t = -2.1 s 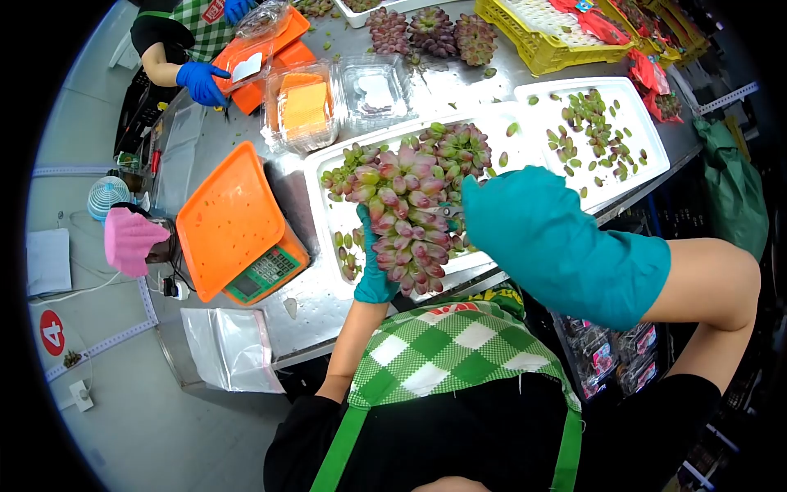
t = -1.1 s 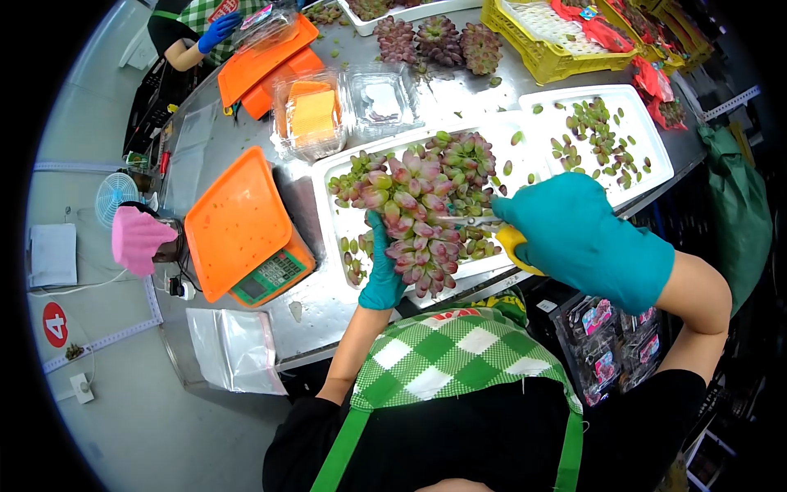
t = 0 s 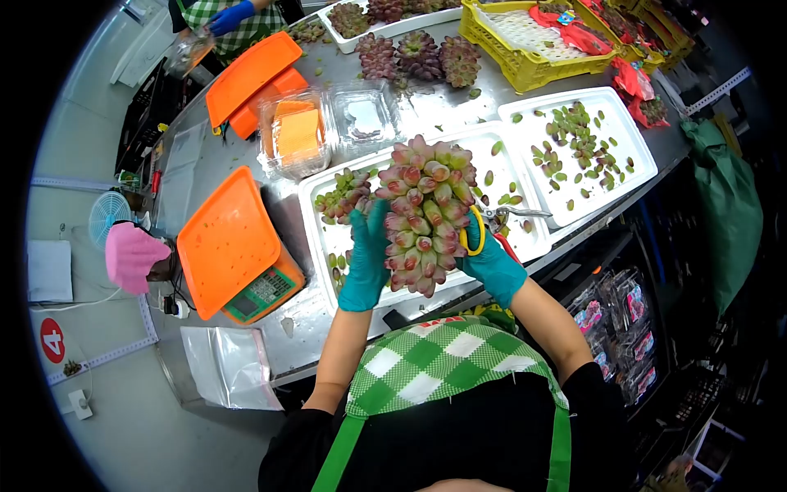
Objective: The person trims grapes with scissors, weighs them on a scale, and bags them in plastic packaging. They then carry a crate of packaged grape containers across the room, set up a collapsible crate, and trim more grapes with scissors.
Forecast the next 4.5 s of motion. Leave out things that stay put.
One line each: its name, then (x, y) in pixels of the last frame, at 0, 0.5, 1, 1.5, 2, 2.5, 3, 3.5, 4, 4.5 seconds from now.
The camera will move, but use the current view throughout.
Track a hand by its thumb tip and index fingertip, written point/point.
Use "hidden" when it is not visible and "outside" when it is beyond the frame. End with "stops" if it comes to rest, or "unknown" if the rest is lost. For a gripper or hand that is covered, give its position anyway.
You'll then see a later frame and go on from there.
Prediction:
large red-green grape bunch: (424, 214) (389, 231) (379, 229) (390, 237) (385, 236) (385, 236) (384, 238) (411, 228) (386, 242) (384, 252)
yellow and teal scissors: (472, 215) (436, 196) (457, 241) (447, 232) (444, 243) (448, 247) (465, 255) (462, 209) (434, 208) (457, 234)
left hand: (355, 209)/(384, 183) (345, 226)/(390, 200) (336, 233)/(378, 209) (344, 234)/(389, 212) (341, 235)/(386, 215) (339, 236)/(382, 214) (341, 242)/(381, 218) (394, 232)/(384, 202) (346, 225)/(377, 201) (359, 229)/(382, 211)
right hand: (455, 209)/(433, 198) (421, 216)/(428, 179) (465, 256)/(454, 226) (463, 229)/(475, 214) (461, 251)/(471, 232) (463, 256)/(464, 233) (475, 273)/(473, 244) (449, 212)/(435, 203) (423, 222)/(415, 204) (466, 248)/(445, 205)

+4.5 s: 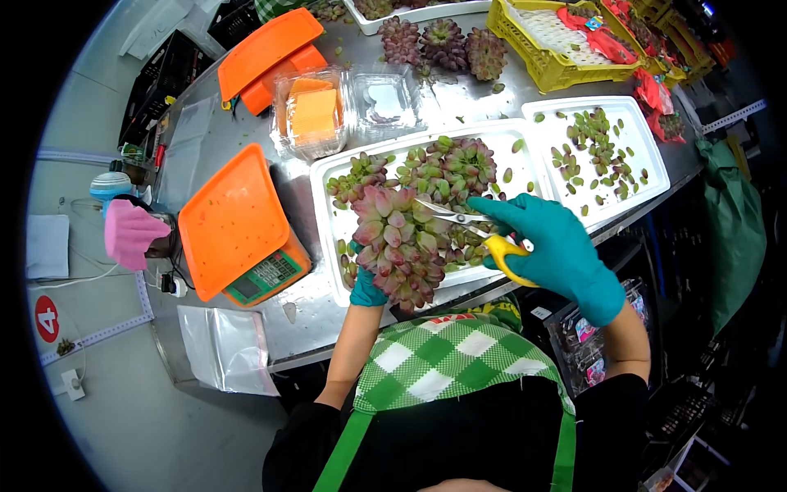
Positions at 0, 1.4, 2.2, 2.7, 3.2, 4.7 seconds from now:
large red-green grape bunch: (401, 244) (412, 228) (435, 211) (410, 220) (321, 228) (220, 224)
yellow and teal scissors: (488, 235) (501, 211) (486, 208) (472, 197) (456, 226) (375, 289)
left hand: (377, 218)/(402, 201) (382, 222)/(402, 203) (410, 207)/(400, 173) (376, 210)/(414, 178) (285, 261)/(320, 220) (233, 323)/(247, 333)
right hand: (495, 250)/(479, 204) (495, 228)/(486, 193) (481, 205)/(459, 198) (465, 204)/(447, 196) (447, 235)/(450, 206) (366, 301)/(379, 278)

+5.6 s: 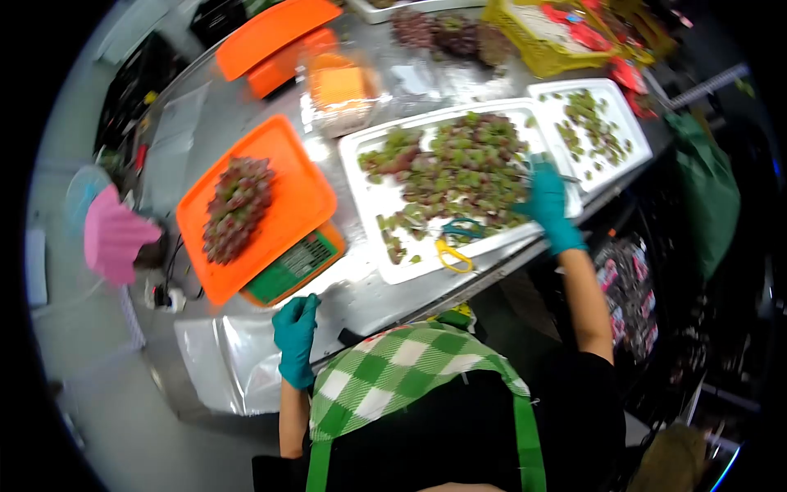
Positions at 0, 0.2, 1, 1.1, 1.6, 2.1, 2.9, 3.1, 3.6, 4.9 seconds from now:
red-handled pruning shears: (541, 176) (538, 186) (329, 210) (308, 211) (278, 186) (272, 169) (264, 167) (274, 170) (343, 192) (503, 195)
left hand: (313, 296)/(314, 300) (264, 271)/(243, 255) (244, 180)/(241, 155) (239, 174)/(236, 154) (232, 169)/(231, 157) (230, 168)/(228, 157) (226, 168)/(224, 145) (240, 165)/(248, 138) (255, 166)/(263, 155) (467, 187)/(452, 174)
right hand: (513, 211)/(525, 164) (545, 218)/(553, 166) (336, 224)/(342, 221) (315, 224)/(328, 221) (290, 198)/(306, 190) (262, 172)/(282, 177) (241, 173)/(265, 176) (268, 180)/(297, 180) (338, 200)/(351, 224) (512, 209)/(479, 225)

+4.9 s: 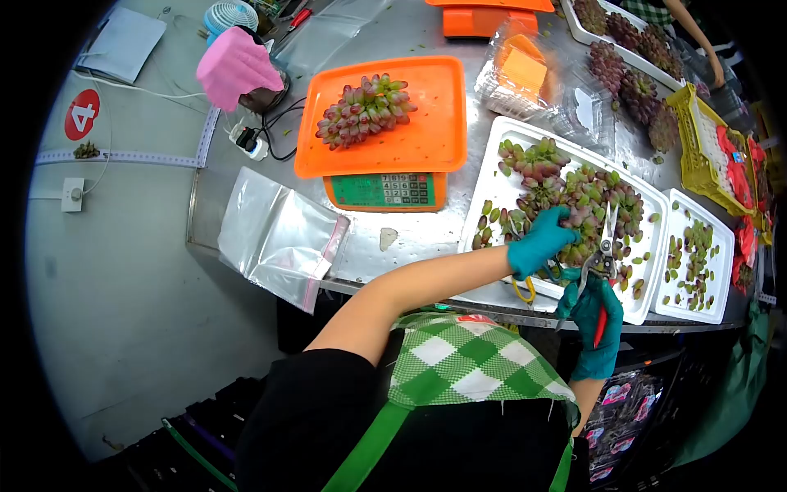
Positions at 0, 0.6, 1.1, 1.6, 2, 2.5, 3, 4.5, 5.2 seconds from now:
red-handled pruning shears: (604, 262) (583, 268) (554, 285) (566, 297) (583, 254) (574, 243) (572, 236) (582, 225) (650, 276)
medium grape cluster: (578, 234) (574, 228) (574, 228) (574, 228) (574, 228) (574, 228) (574, 228) (568, 232) (631, 277)
small grape cluster: (540, 197) (540, 197) (540, 197) (542, 197) (530, 236) (523, 243) (521, 231) (465, 236) (468, 234)
left hand: (578, 233)/(573, 213) (412, 234)/(417, 222) (529, 231)/(522, 207) (542, 198)/(541, 191) (535, 233)/(537, 226) (532, 216)/(531, 199) (511, 186)/(548, 203) (461, 204)/(486, 211) (469, 203)/(492, 210)
right hand: (604, 279)/(569, 271) (567, 267)/(590, 264) (540, 294)/(560, 295) (553, 312)/(573, 304) (579, 262)/(560, 253) (566, 245)/(551, 242) (555, 246)/(556, 229) (580, 240)/(593, 223) (637, 283)/(654, 276)

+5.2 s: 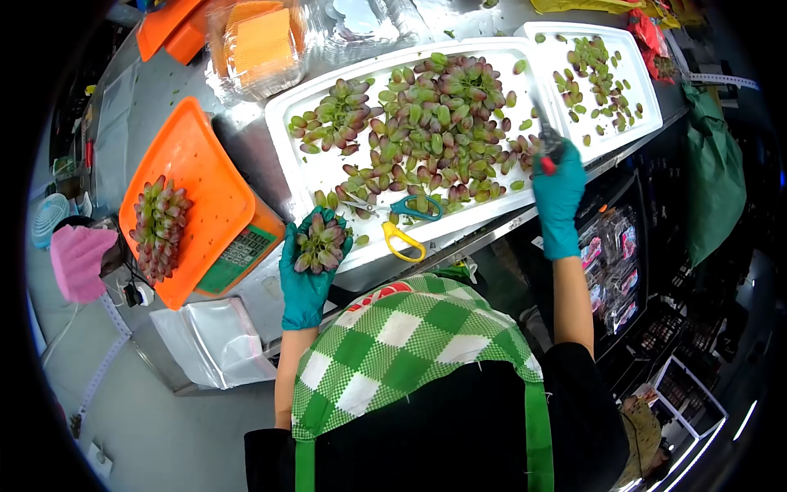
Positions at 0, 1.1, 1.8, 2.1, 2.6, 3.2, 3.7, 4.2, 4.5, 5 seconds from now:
red-handled pruning shears: (547, 145) (439, 183) (387, 134) (403, 136) (451, 176) (443, 168) (414, 210) (415, 224) (436, 219) (430, 227)
small grape cluster: (320, 244) (317, 247) (313, 246) (315, 246) (315, 245) (316, 244) (332, 206) (346, 216) (370, 214) (362, 215)
left hand: (289, 229)/(317, 211) (286, 232)/(312, 215) (283, 233)/(311, 216) (284, 232)/(311, 215) (285, 230)/(311, 215) (284, 228)/(313, 212) (292, 187)/(320, 163) (308, 195)/(338, 174) (337, 194)/(368, 183) (332, 196)/(361, 179)
right hand: (535, 161)/(552, 143) (442, 207)/(453, 166) (373, 146)/(392, 165) (396, 151)/(422, 147) (448, 184)/(472, 181) (439, 185)/(464, 177) (434, 230)/(424, 181) (432, 245)/(426, 207) (427, 243)/(435, 204) (446, 247)/(439, 206)

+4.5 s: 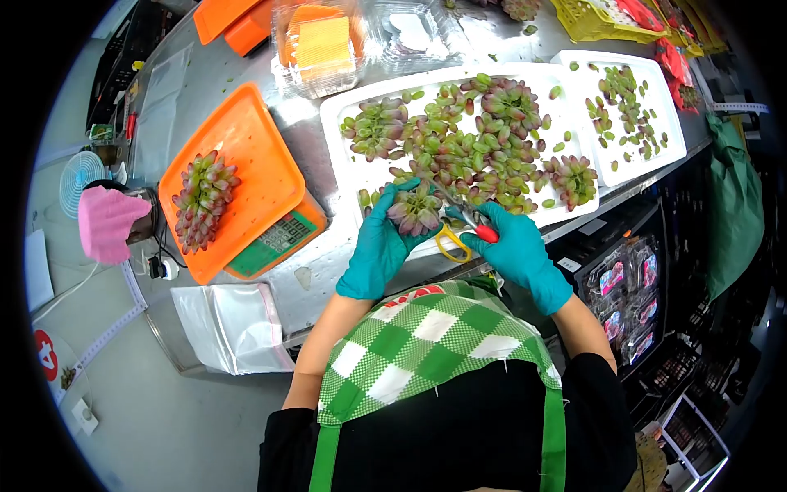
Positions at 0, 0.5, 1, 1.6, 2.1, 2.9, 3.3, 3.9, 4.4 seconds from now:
red-handled pruning shears: (475, 221) (469, 229) (473, 229) (468, 239) (463, 251) (451, 261) (456, 265) (463, 255) (461, 253)
small grape cluster: (414, 210) (406, 211) (405, 211) (403, 208) (400, 211) (394, 223) (396, 224) (410, 214) (402, 208)
left hand: (386, 188)/(415, 183) (382, 189)/(410, 177) (379, 191)/(408, 179) (384, 205)/(397, 165) (388, 213)/(399, 165) (374, 225)/(390, 175) (369, 208)/(400, 179) (393, 192)/(415, 175) (369, 184)/(407, 173)
right hand: (465, 242)/(475, 208) (482, 249)/(479, 209) (473, 249)/(475, 210) (457, 260)/(463, 220) (461, 276)/(468, 246) (456, 278)/(445, 284) (456, 286)/(448, 288) (457, 275)/(460, 274) (452, 275)/(461, 254)

